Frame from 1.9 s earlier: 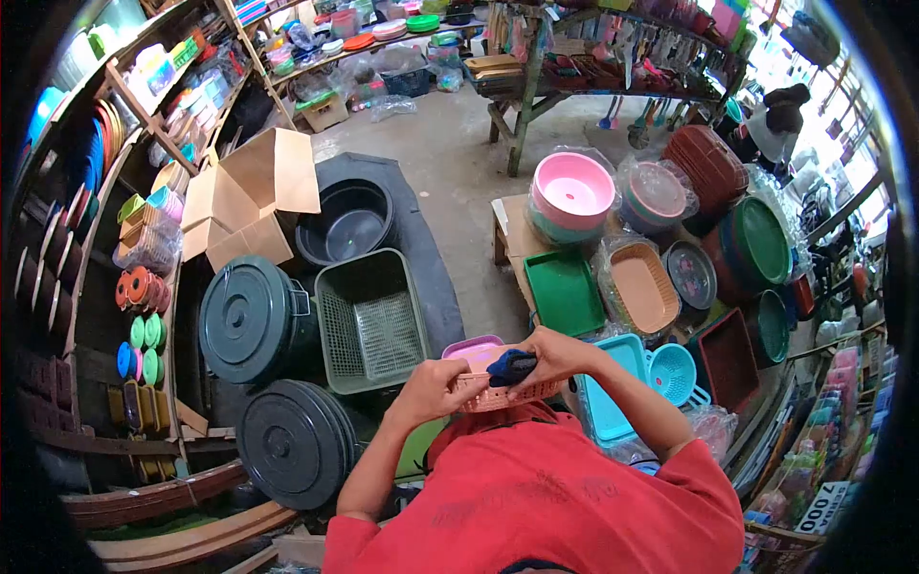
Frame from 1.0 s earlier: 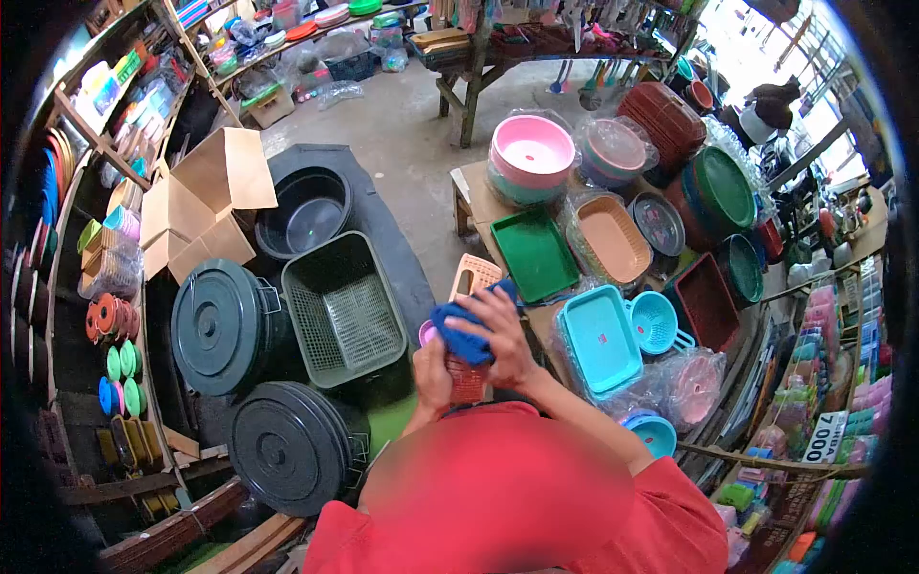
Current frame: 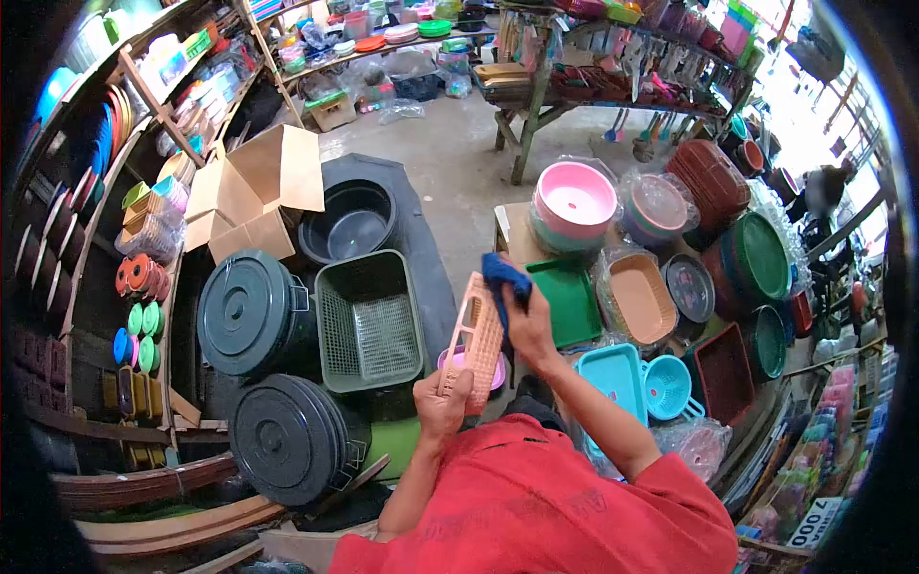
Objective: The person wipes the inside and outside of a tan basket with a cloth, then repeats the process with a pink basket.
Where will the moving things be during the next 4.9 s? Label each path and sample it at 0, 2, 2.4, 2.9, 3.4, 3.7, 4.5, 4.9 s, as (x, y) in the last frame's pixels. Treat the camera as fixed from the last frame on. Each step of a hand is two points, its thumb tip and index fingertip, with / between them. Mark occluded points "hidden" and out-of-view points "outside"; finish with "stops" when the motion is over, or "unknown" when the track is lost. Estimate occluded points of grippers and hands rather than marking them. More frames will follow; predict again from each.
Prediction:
tan plastic basket: (475, 342) (495, 309) (488, 328) (518, 305) (475, 341) (496, 331) (531, 299) (481, 306)
blue cloth: (504, 283) (474, 345) (534, 256) (483, 341) (541, 276) (568, 274) (509, 335) (550, 247)
left hand: (461, 371)/(468, 370) (401, 355)/(424, 350) (408, 348)/(433, 376) (416, 343)/(440, 350) (362, 360)/(389, 376) (392, 338)/(409, 349) (452, 318)/(475, 346) (389, 331)/(415, 320)
right hand: (498, 292)/(499, 267) (481, 371)/(458, 345) (523, 288)/(526, 256) (489, 364)/(467, 336) (546, 278)/(533, 281) (561, 275)/(556, 286) (511, 348)/(496, 330) (555, 244)/(548, 251)

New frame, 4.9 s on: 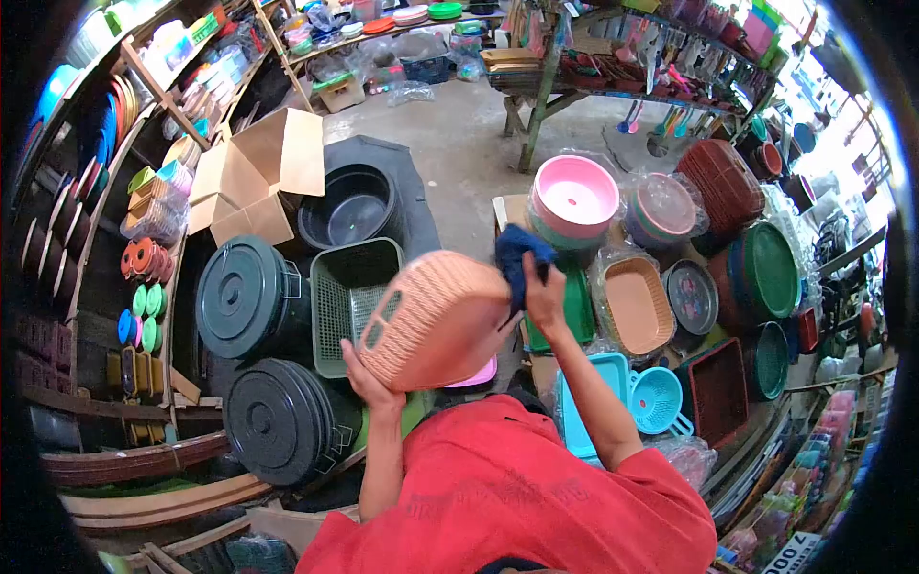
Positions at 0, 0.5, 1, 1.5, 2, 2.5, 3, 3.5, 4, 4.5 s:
tan plastic basket: (438, 320) (441, 313) (431, 321) (411, 322) (424, 317) (458, 386) (470, 353) (492, 338) (569, 325) (650, 301)
blue cloth: (521, 258) (397, 357) (388, 384) (411, 374) (534, 283) (515, 314) (555, 314) (597, 319) (645, 347) (684, 350)
left hand: (343, 341)/(372, 330) (349, 364)/(380, 335) (338, 368)/(360, 338) (331, 367)/(350, 343) (333, 352)/(353, 328) (336, 372)/(361, 390) (369, 321)/(400, 315) (420, 327)/(422, 300) (514, 287)/(510, 277) (635, 262)/(630, 253)
right hand: (526, 256)/(521, 262) (414, 389)/(372, 350) (412, 413)/(360, 383) (429, 410)/(385, 374) (537, 275)/(534, 272) (523, 310)/(506, 332) (547, 332)/(543, 338) (576, 333)/(574, 330) (631, 347)/(631, 345) (674, 341)/(670, 346)

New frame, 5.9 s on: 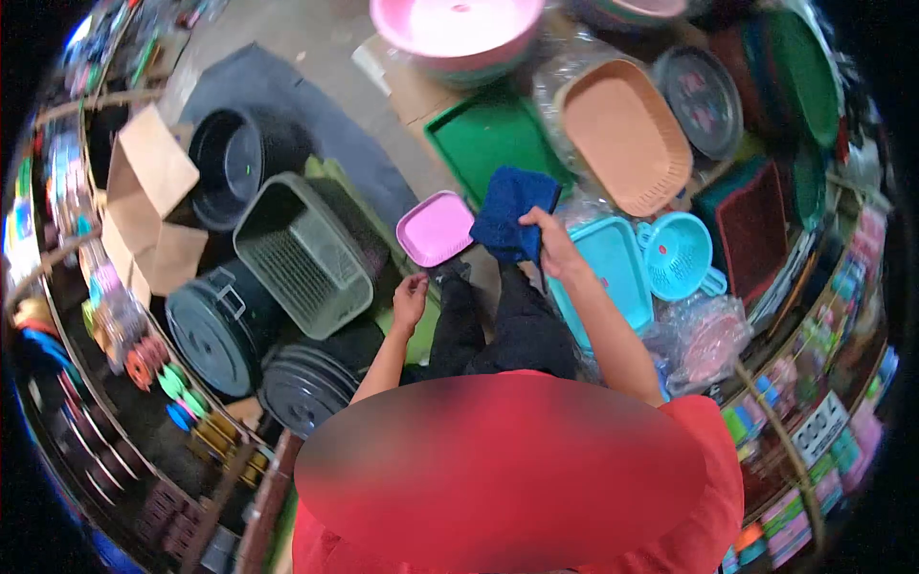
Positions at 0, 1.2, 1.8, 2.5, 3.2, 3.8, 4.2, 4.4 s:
blue cloth: (513, 212) (450, 213) (448, 216) (455, 207) (455, 210) (447, 229) (383, 263) (363, 259)
pink plastic basket: (435, 228) (428, 228) (428, 228) (427, 230) (424, 231) (419, 266) (369, 301) (353, 308)
left hand: (425, 281)/(424, 276) (414, 250)/(405, 250) (417, 242)/(408, 248) (414, 247)/(406, 251) (400, 249)/(394, 244) (400, 291)/(388, 282) (347, 334)/(335, 319) (333, 353)/(325, 330)
right hand: (522, 216)/(512, 207) (450, 217)/(457, 212) (450, 221)/(454, 214) (455, 212)/(462, 202) (458, 213)/(467, 206) (449, 228)/(457, 218) (386, 276)/(387, 248) (372, 278)/(374, 253)

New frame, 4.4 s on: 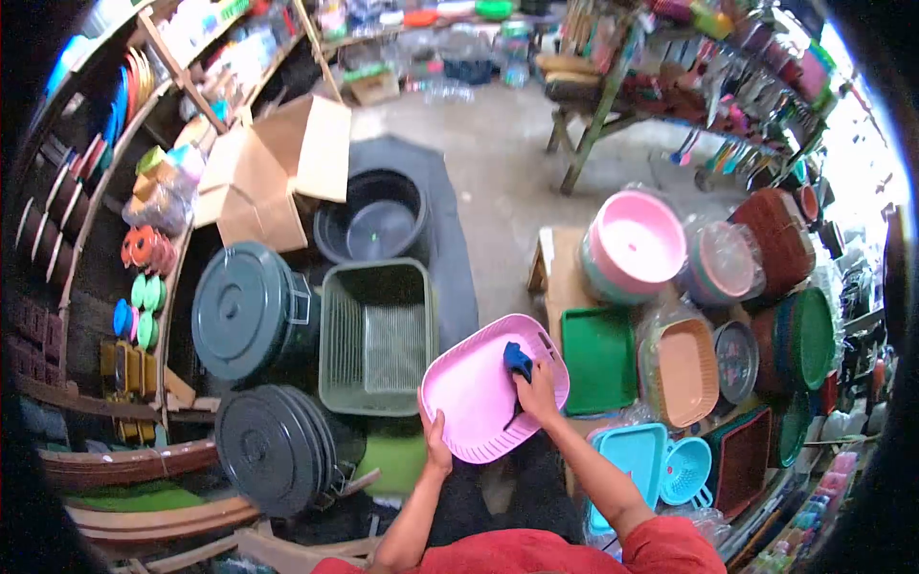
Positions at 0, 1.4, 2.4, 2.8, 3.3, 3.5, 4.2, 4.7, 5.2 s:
blue cloth: (517, 360) (456, 399) (318, 496) (429, 510) (471, 518) (529, 450) (521, 354) (416, 507) (465, 464)
pink plastic basket: (491, 387) (535, 421) (370, 480) (363, 487) (427, 462) (435, 467) (497, 460) (508, 420) (493, 454)
left hand: (437, 412)/(428, 393) (432, 449)/(412, 391) (308, 507)/(294, 468) (292, 521)/(281, 477) (319, 508)/(331, 461) (324, 513)/(336, 465) (396, 513)/(401, 467) (377, 494)/(414, 468) (374, 488)/(391, 448)
right hand: (514, 377)/(525, 362) (455, 436)/(454, 394) (335, 526)/(321, 503) (458, 529)/(430, 506) (501, 537)/(464, 523) (548, 474)/(528, 447) (507, 375)/(523, 341) (428, 537)/(398, 505) (486, 484)/(457, 477)

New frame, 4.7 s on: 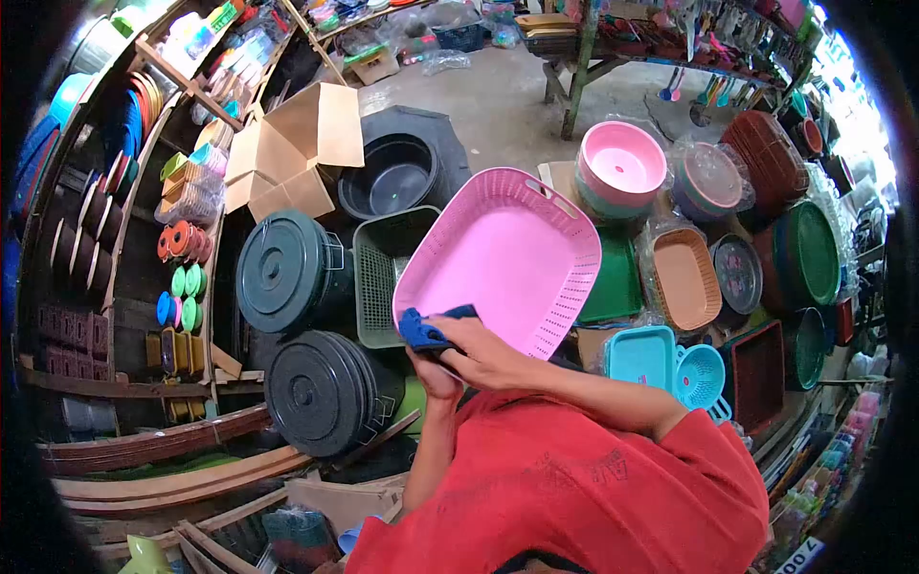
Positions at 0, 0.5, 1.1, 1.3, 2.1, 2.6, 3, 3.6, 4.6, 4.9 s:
blue cloth: (431, 327) (462, 278) (508, 247) (508, 306) (470, 291) (486, 260) (465, 355) (484, 362) (463, 328) (471, 236)
pink plastic basket: (500, 268) (492, 299) (465, 326) (447, 314) (497, 290) (469, 293) (450, 279) (478, 298) (482, 271) (480, 309)
left hand: (405, 340)/(433, 317) (402, 331)/(415, 303) (395, 351)/(383, 316) (383, 358)/(360, 322) (430, 346)/(404, 304) (439, 364)/(397, 322) (389, 344)/(361, 312) (409, 314)/(398, 291) (421, 334)/(441, 313) (442, 329)/(466, 343)
right hand: (442, 358)/(418, 327) (481, 303)/(455, 283) (514, 280)/(500, 268) (509, 329)/(508, 318) (457, 331)/(443, 282) (473, 293)/(486, 249) (480, 377)/(463, 357) (504, 379)/(485, 362) (474, 371)/(436, 323) (478, 284)/(466, 221)

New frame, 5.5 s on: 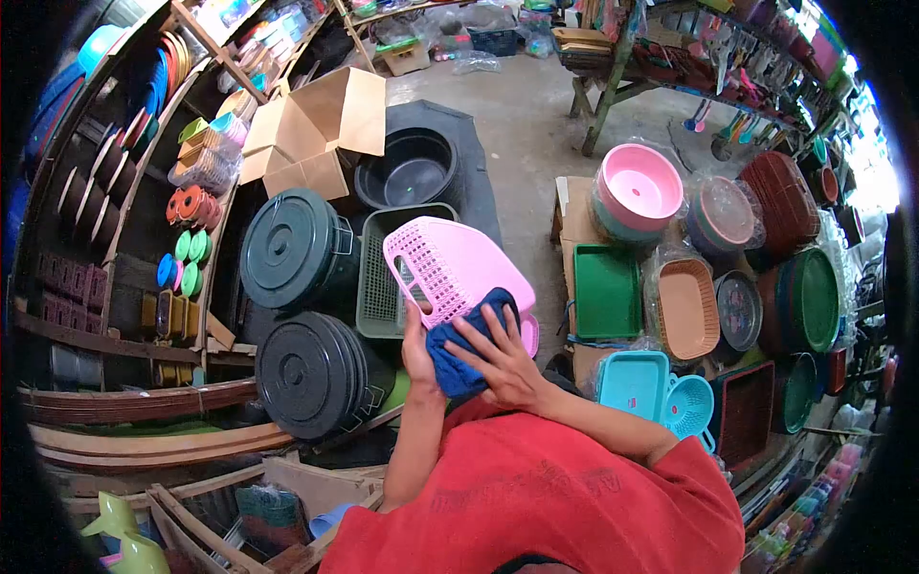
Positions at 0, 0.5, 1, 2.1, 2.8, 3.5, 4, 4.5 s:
blue cloth: (468, 344) (479, 345) (491, 310) (469, 313) (448, 291) (525, 252) (452, 326) (524, 269)
pink plastic basket: (457, 280) (499, 250) (489, 256) (514, 281) (502, 320) (486, 315) (509, 291) (478, 299)
left hand: (405, 304)/(431, 303) (427, 317)/(450, 301) (419, 324)/(443, 302) (426, 340)/(435, 314) (416, 340)/(416, 339) (368, 327)/(371, 305) (404, 304)/(434, 305) (387, 300)/(423, 278)
right hand: (475, 384)/(447, 341) (489, 366)/(456, 344) (487, 352)/(469, 304) (468, 347)/(452, 299) (459, 327)/(442, 280) (523, 273)/(508, 263) (468, 370)/(424, 330) (499, 301)/(509, 261)

